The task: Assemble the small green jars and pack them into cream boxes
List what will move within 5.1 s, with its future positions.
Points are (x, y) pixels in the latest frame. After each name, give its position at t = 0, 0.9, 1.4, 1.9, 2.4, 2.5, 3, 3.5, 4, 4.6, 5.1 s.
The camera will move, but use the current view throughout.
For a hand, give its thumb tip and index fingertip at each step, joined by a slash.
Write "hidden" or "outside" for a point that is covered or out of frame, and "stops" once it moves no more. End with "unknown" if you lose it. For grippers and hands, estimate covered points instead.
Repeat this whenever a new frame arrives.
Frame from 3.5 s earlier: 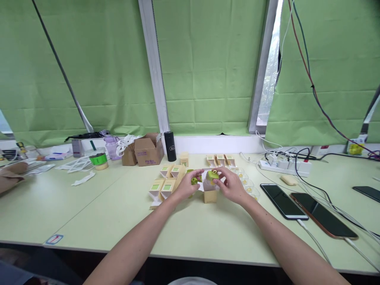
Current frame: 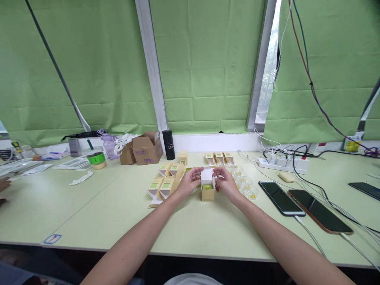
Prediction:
left hand: (202, 183)/(204, 170) (206, 184)/(202, 173) (206, 184)/(202, 172) (205, 184)/(203, 175) (206, 184)/(204, 182) (205, 184)/(204, 181) (201, 185)/(205, 179) (206, 184)/(206, 179) (205, 186)/(207, 179) (203, 186)/(206, 178) (202, 182)/(206, 176)
right hand: (217, 182)/(214, 172) (215, 182)/(214, 173) (210, 182)/(212, 175) (209, 182)/(211, 176) (213, 180)/(212, 176) (212, 180)/(212, 178) (211, 187)/(211, 185) (212, 190)/(211, 187) (212, 192)/(211, 189) (213, 192)/(210, 186) (217, 187)/(210, 177)

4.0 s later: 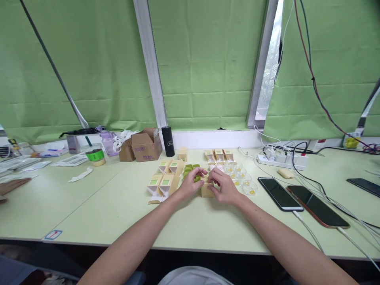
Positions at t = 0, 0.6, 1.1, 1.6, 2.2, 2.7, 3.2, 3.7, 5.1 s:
cream cardboard box: (207, 189) (208, 188) (208, 185) (209, 185) (211, 185) (213, 184) (197, 150) (196, 154) (193, 153)
left hand: (204, 182)/(206, 175) (202, 182)/(206, 174) (201, 179)/(205, 172) (198, 177)/(202, 174) (206, 179)/(207, 173) (209, 187)/(216, 174) (195, 154)/(199, 143) (195, 160)/(197, 152) (201, 160)/(196, 151)
right hand: (211, 188)/(211, 185) (213, 188)/(209, 182) (216, 183)/(210, 173) (219, 185)/(210, 172) (224, 174)/(218, 168) (223, 174)/(218, 167) (220, 174)/(215, 167) (218, 175)/(213, 168) (212, 180)/(207, 172)

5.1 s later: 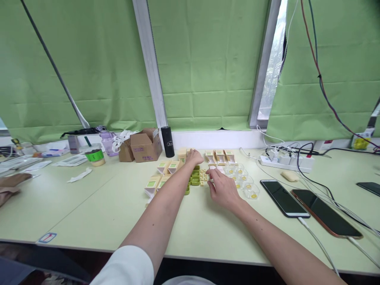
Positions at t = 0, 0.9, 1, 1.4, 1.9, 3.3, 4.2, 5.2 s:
small green jar: (187, 190) (187, 190) (187, 190) (187, 190) (187, 190) (202, 178) (202, 175) (202, 175)
right hand: (211, 182)/(206, 174) (209, 183)/(205, 177) (209, 184)/(205, 180) (205, 191)/(202, 192) (190, 201)/(188, 192) (208, 184)/(209, 169) (208, 182)/(207, 168) (206, 178)/(206, 169)

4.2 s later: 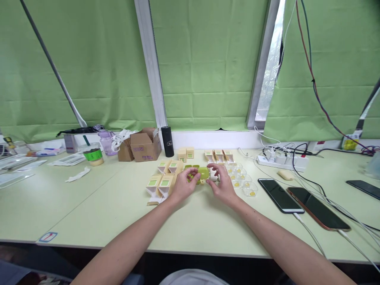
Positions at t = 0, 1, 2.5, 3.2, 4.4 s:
small pale yellow plastic piece: hidden hidden (206, 181) (214, 171) (206, 176)
left hand: (200, 174)/(199, 171) (198, 179)/(202, 165) (199, 175)/(195, 163) (204, 179)/(199, 168) (205, 183)/(202, 170)
right hand: (208, 180)/(208, 167) (208, 177)/(207, 168) (210, 181)/(206, 182) (214, 167)/(215, 174) (211, 175)/(206, 175)

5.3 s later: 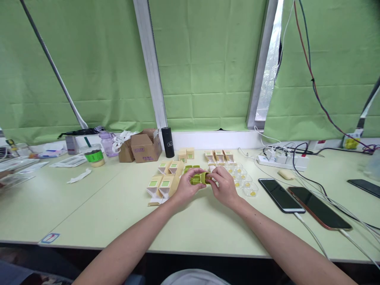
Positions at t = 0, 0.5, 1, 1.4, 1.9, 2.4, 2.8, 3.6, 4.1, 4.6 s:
small green jar: (201, 178) (202, 177) (204, 175) (206, 174) (206, 176) (205, 176) (205, 176) (206, 175) stops
left hand: (205, 185)/(204, 173) (205, 184)/(204, 171) (205, 181)/(204, 170) (201, 175)/(201, 174) (202, 175)/(201, 178) (203, 175)/(201, 178) (203, 175)/(201, 177) (202, 174)/(200, 177) (202, 174)/(200, 177) (197, 172)/(196, 171)
right hand: (210, 177)/(205, 179) (209, 178)/(204, 177) (208, 182)/(204, 168) (209, 179)/(207, 168) (209, 181)/(205, 171) (209, 181)/(205, 171) (209, 182)/(205, 171) (209, 181)/(206, 170) (210, 181)/(207, 170) (211, 180)/(208, 167)

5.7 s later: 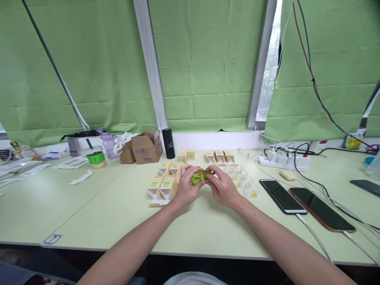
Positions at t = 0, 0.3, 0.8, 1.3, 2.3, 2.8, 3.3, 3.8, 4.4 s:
small green jar: (205, 176) (205, 175) (205, 175) (208, 171) (197, 171) (198, 171) (197, 171) (199, 173) (200, 174)
white inner jar cup: hidden hidden hidden hidden hidden (222, 181) (215, 172) (212, 173) (213, 175)
left hand: (205, 181)/(205, 172) (205, 181)/(204, 171) (204, 181)/(204, 170) (199, 180)/(202, 169) (201, 177)/(196, 166) (202, 178)/(195, 165) (201, 179)/(194, 166) (203, 180)/(197, 168) (203, 181)/(198, 169)
right hand: (209, 181)/(203, 178) (210, 181)/(204, 178) (210, 180)/(204, 176) (211, 174)/(213, 176) (225, 174)/(222, 173) (228, 185)/(225, 179) (215, 173)/(216, 171) (212, 176)/(213, 171) (210, 177)/(211, 172)

